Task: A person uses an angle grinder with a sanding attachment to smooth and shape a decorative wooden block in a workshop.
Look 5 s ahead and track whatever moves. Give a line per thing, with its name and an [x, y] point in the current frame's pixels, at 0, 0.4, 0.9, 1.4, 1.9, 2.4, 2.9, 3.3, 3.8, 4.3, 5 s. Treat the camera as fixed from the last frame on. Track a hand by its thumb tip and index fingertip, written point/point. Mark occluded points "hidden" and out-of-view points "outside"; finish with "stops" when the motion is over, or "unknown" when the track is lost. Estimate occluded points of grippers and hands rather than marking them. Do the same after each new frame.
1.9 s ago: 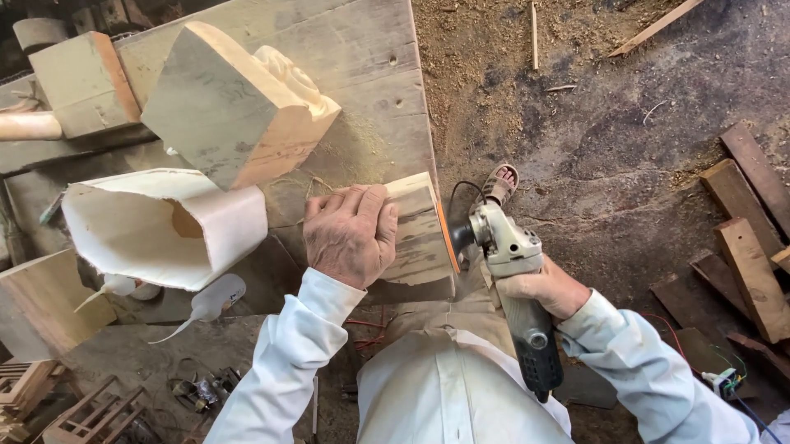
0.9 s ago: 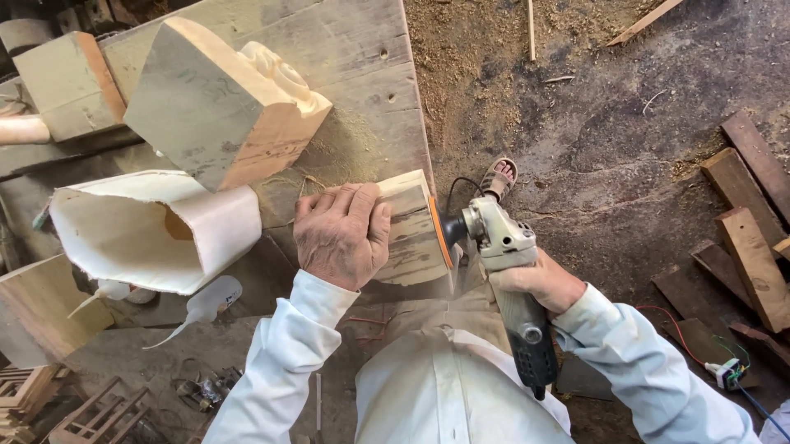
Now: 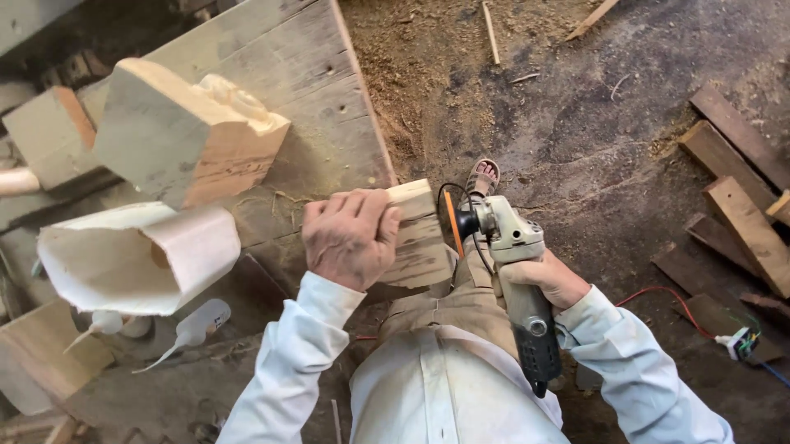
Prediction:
angle grinder with orange sanding disc: [520, 269] [522, 290] [493, 275] [498, 276] [502, 269] [522, 293] [504, 280] [497, 254] [502, 267] [496, 270] [501, 280]
right hand: [500, 276]/[497, 271] [496, 292]/[491, 286] [471, 275]/[468, 269] [473, 286]/[468, 276] [475, 272]/[468, 259] [490, 293]/[479, 277] [481, 288]/[476, 274] [475, 255]/[470, 244] [478, 269]/[477, 265] [475, 275]/[474, 271] [480, 289]/[478, 285]

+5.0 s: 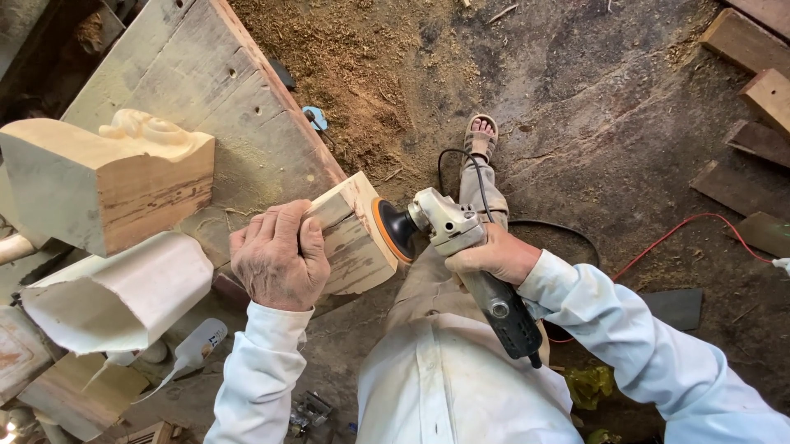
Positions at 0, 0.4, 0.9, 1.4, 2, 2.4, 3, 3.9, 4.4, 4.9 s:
angle grinder with orange sanding disc: [469, 255] [469, 255] [468, 248] [474, 267] [468, 248] [468, 250] [466, 256] [565, 282] [538, 257] [444, 233]
carved pale wooden block: [346, 238] [345, 237] [346, 236] [346, 237] [346, 236] [347, 236] [344, 236] [329, 238] [313, 219] [304, 225]
left hand: [312, 220]/[310, 207] [313, 220]/[311, 206] [313, 220]/[310, 206] [312, 220]/[310, 206] [313, 221]/[310, 208] [314, 221]/[311, 207] [312, 220]/[309, 206] [312, 293]/[297, 196] [285, 232]/[275, 183] [273, 204]/[269, 186]
right hand: [446, 269]/[447, 265] [445, 268]/[443, 261] [441, 261]/[444, 256] [451, 270]/[447, 258] [443, 260]/[444, 258] [444, 261]/[446, 259] [439, 266]/[440, 262] [539, 285]/[533, 275] [514, 264]/[513, 257] [419, 238]/[421, 235]

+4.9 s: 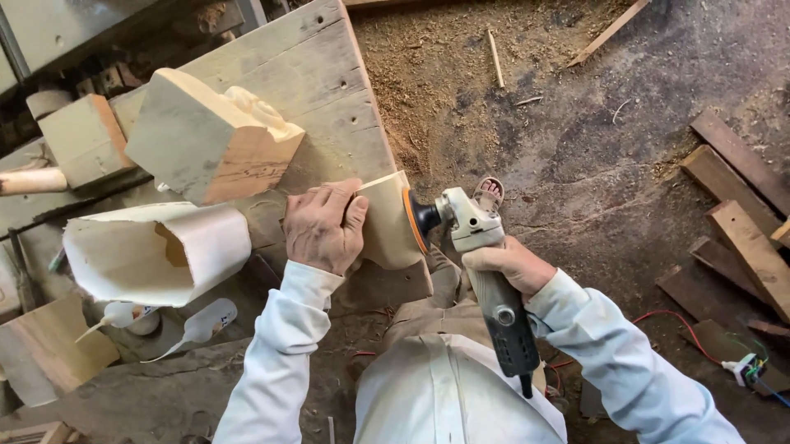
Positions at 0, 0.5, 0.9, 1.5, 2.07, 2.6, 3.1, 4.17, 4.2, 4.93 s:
angle grinder with orange sanding disc: [486, 263] [486, 247] [488, 255] [492, 266] [486, 249] [483, 243] [481, 248] [475, 244] [474, 244] [480, 254]
right hand: [464, 263]/[463, 261] [462, 250]/[462, 251] [465, 256]/[464, 255] [467, 269]/[466, 265] [464, 251]/[462, 244] [457, 248]/[457, 245] [460, 251]/[460, 250] [451, 246]/[451, 247] [452, 247]/[451, 247] [449, 257]/[449, 249]

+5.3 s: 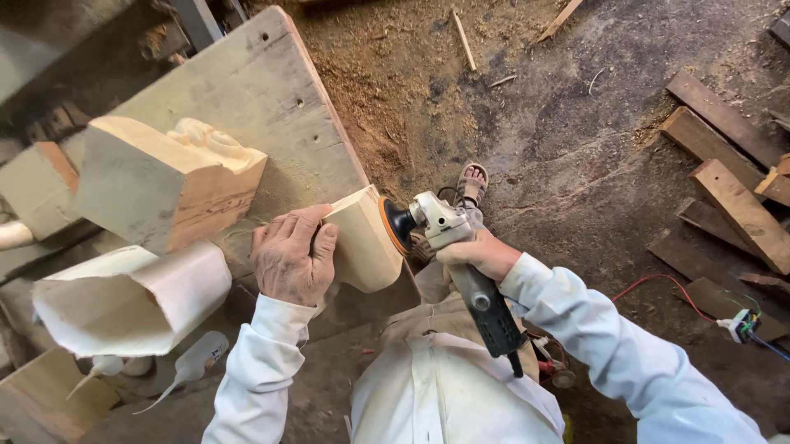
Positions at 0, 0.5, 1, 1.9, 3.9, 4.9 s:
angle grinder with orange sanding disc: [459, 257] [540, 257] [573, 260] [599, 134] [470, 190] [669, 218]
carved pale wooden block: [358, 242] [338, 243] [203, 337] [261, 208] [308, 223] [294, 278]
left hand: [336, 234]/[328, 212] [350, 267]/[297, 225] [84, 343]/[235, 303] [229, 237]/[263, 202] [260, 232]/[247, 218] [283, 299]/[226, 273]
right hand: [438, 264]/[436, 256] [509, 259]/[511, 250] [553, 258]/[547, 255] [579, 139]/[567, 133] [453, 214]/[461, 183] [651, 216]/[624, 190]

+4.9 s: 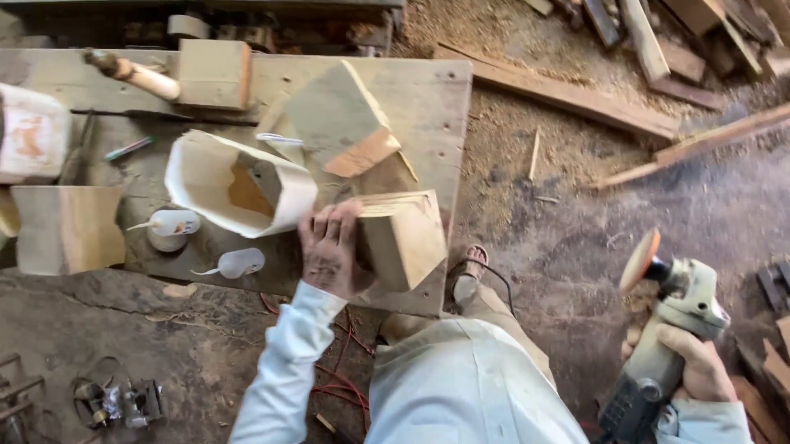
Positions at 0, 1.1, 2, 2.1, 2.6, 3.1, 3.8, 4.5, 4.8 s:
angle grinder with orange sanding disc: [669, 342] [578, 425] [569, 425] [560, 420] [499, 360] [481, 344] [478, 368] [483, 350] [486, 339]
carved pale wooden block: [395, 239] [390, 243] [428, 289] [431, 286] [435, 285] stops
left hand: [371, 251]/[359, 208] [383, 239]/[335, 195] [392, 286]/[448, 244] [389, 285]/[440, 241] [398, 286]/[446, 241] stops
right hand: [659, 333]/[642, 310] [575, 417]/[561, 407] [564, 419]/[552, 404] [551, 412]/[547, 401] [485, 355]/[483, 347] [467, 335]/[464, 333] [459, 362]/[459, 357] [467, 345]/[468, 337] [469, 327]/[469, 319]

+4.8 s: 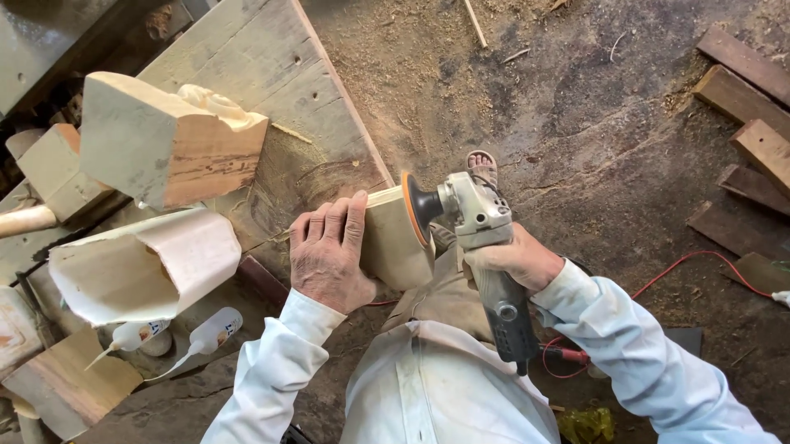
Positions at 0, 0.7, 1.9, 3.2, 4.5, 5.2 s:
angle grinder with orange sanding disc: [491, 259] [488, 259] [484, 256] [496, 280] [488, 260] [478, 238]
right hand: [465, 258]/[463, 248] [465, 262]/[465, 260] [462, 257]/[462, 257] [471, 286]/[470, 286] [465, 264]/[465, 262] [456, 242]/[454, 236]

